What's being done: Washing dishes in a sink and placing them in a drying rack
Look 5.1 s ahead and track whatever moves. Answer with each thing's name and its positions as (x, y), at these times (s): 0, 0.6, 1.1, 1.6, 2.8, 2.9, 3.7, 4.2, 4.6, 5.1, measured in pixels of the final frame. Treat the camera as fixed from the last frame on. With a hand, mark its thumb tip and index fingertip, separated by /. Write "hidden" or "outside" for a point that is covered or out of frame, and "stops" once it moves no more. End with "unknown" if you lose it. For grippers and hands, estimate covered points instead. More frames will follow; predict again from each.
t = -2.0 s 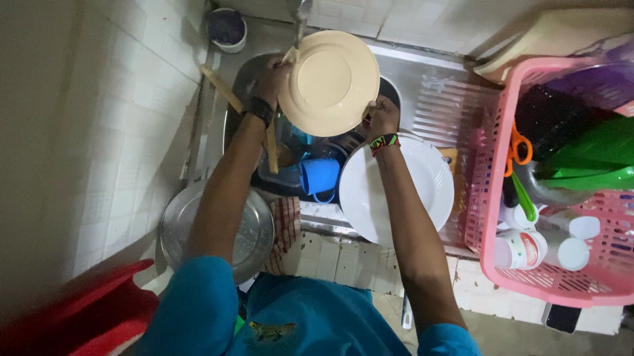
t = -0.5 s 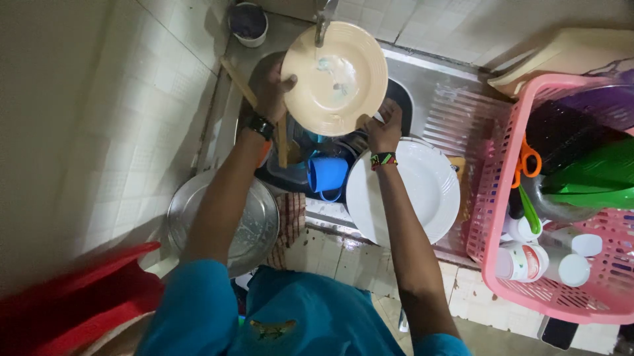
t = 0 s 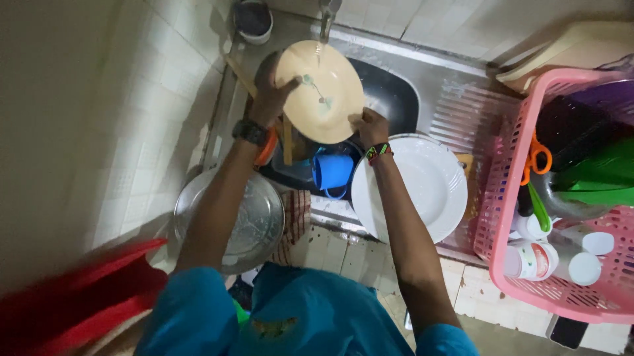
beige plate with flower print: (319, 92) (350, 77) (364, 88) (400, 124) (608, 135) (609, 132) (595, 131) (585, 154) stops
green-handled knife: (537, 206) (537, 206) (537, 206) (537, 206) (537, 206) (537, 206) (537, 206) (537, 206) (551, 215) (568, 226)
left hand: (300, 74)/(288, 50) (315, 73)/(312, 55) (326, 56)/(327, 63) (305, 77)/(314, 62) (311, 139)/(312, 122) (312, 138)/(313, 123) (322, 146)/(327, 133) (339, 150)/(348, 138) (454, 179)/(469, 171) (496, 200)/(515, 187)
right hand: (352, 118)/(354, 115) (373, 107)/(398, 79) (374, 130)/(402, 105) (436, 160)/(443, 130) (607, 149)/(596, 129) (610, 146)/(584, 130) (546, 183)/(535, 163) (561, 214)/(560, 213) (545, 194)/(537, 198) (520, 190)/(520, 189)

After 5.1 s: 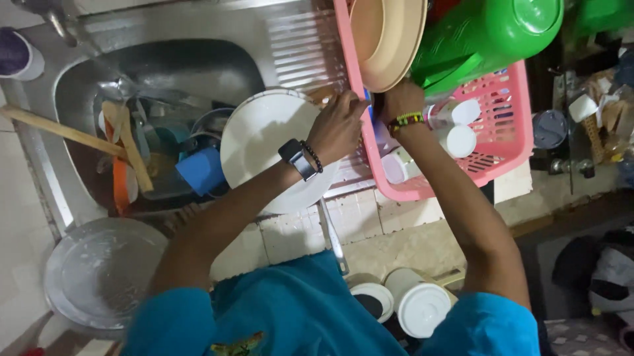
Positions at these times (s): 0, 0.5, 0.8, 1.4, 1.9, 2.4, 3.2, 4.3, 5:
green-handled knife: (426, 115) (446, 115) (541, 156) (479, 125) (479, 125) (479, 125) (479, 125) hidden hidden
left hand: (362, 122)/(370, 101) (361, 120)/(366, 98) (359, 121)/(369, 102) (362, 101)/(362, 107) (366, 110)/(361, 107) (360, 111)/(360, 109) (351, 117)/(357, 111) (186, 162)/(179, 154) unknown
right hand: (390, 97)/(391, 95) (467, 151)/(479, 141) (553, 192)/(573, 178) (432, 122)/(427, 114) (383, 100)/(383, 97) (385, 104)/(386, 99) unknown

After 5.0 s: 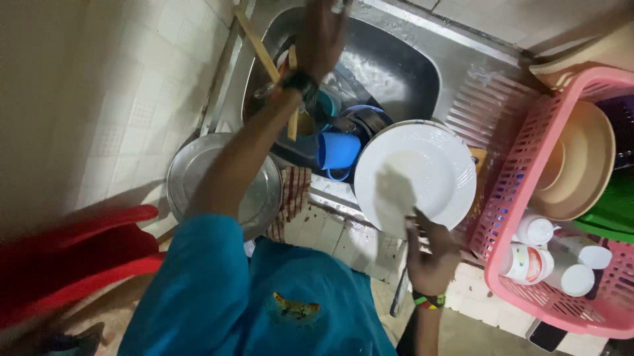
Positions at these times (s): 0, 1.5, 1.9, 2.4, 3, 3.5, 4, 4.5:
metal spoon: hidden (342, 45) (331, 50) (331, 35) (352, 26) (351, 25) (359, 23) (385, 23)
right hand: (412, 224)/(418, 211) (356, 51)/(368, 41) (341, 22)/(333, 28) (335, 21)/(337, 35) (350, 19)/(357, 33) (358, 32)/(357, 19) (359, 32)/(369, 34) (386, 30)/(388, 36)

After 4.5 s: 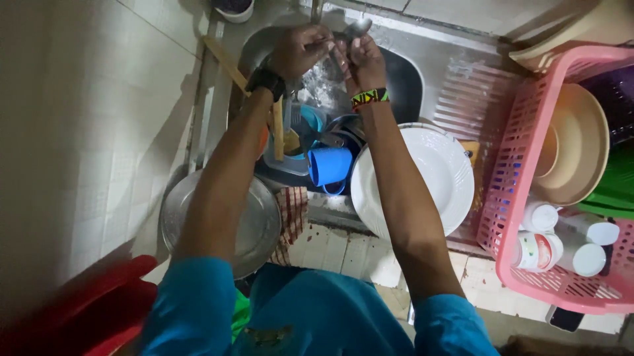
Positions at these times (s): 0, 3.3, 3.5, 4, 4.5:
right hand: (349, 39)/(351, 45) (538, 227)/(547, 221) (524, 244)/(525, 250) (530, 279)/(541, 276) (470, 236)/(467, 232)

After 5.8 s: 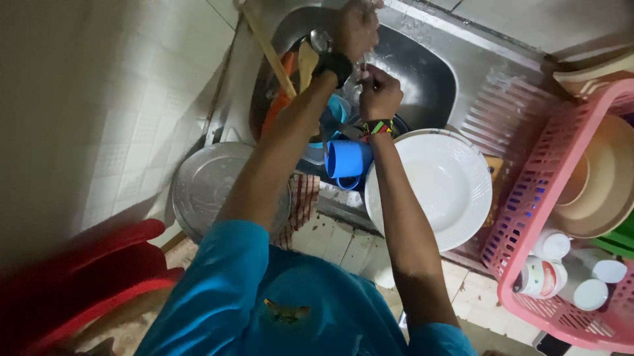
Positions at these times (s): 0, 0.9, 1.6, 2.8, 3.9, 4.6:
large metal serving spoon: (363, 61) (367, 51) (356, 21) outside (389, 78) outside
left hand: (373, 3)/(381, 11) (358, 16)/(364, 15) (364, 33)/(366, 27) (340, 4)/(338, 10) (347, 12)/(354, 20) (336, 59)/(342, 50)
right hand: (367, 73)/(362, 68) (370, 76)/(363, 77) (363, 46)/(361, 40) (354, 26)/(361, 29) (390, 114)/(393, 115) outside

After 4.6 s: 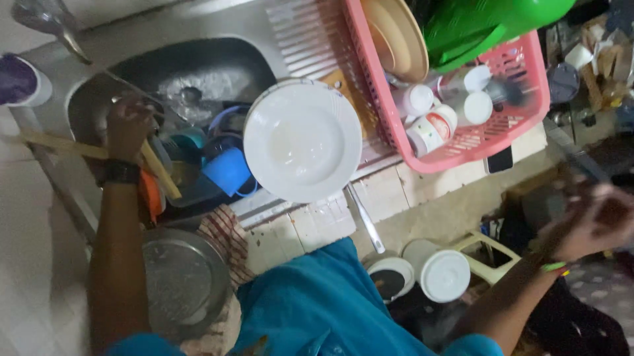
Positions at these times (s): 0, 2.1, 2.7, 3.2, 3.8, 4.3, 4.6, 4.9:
large kitchen knife with black handle: hidden (174, 96) (134, 103) (148, 81) (147, 77) (159, 85) (163, 91) (159, 88)
left hand: (143, 111)/(142, 100) (231, 96)/(231, 94) (164, 114)/(159, 111) (130, 102)/(116, 93) (125, 73)/(138, 80) (123, 64)/(119, 54) (84, 55)/(94, 61) (90, 69)/(110, 78)

